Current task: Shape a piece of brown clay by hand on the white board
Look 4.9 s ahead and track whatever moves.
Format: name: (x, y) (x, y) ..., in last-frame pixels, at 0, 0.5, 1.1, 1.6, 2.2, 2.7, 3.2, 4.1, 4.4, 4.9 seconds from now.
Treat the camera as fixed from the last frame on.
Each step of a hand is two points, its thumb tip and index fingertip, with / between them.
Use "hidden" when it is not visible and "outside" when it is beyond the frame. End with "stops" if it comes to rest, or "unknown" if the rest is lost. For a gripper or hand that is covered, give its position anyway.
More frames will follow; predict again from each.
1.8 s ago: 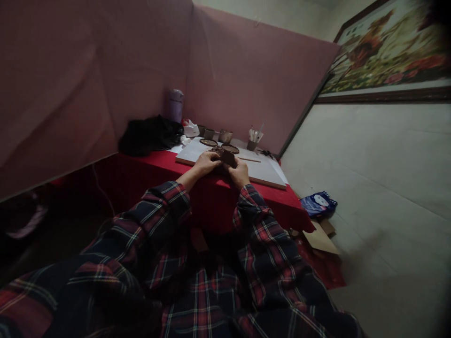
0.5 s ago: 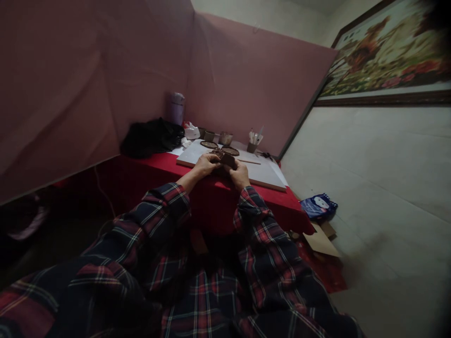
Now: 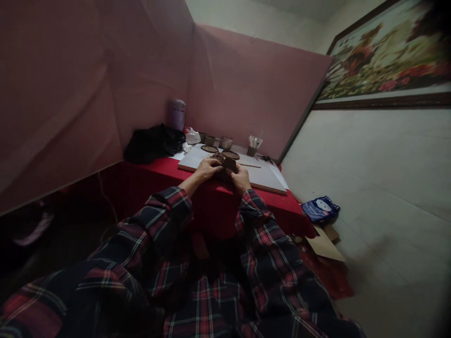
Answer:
left hand: (223, 168)/(224, 168) (222, 167)/(222, 167) (220, 171)/(222, 165) (214, 170)/(220, 165) stops

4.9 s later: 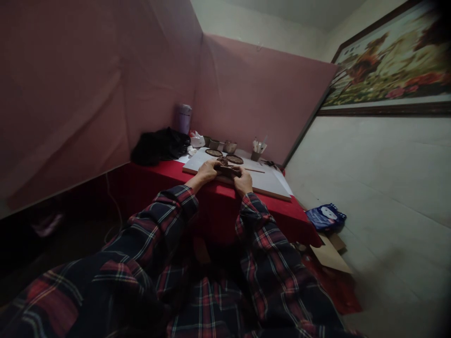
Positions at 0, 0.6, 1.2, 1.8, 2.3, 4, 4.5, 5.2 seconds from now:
left hand: (219, 174)/(224, 168) (227, 173)/(230, 166) (223, 175)/(227, 170) (223, 176)/(230, 170) (221, 171)/(230, 166) (233, 175)/(236, 172) (225, 173)/(227, 172) (221, 176)/(227, 170)

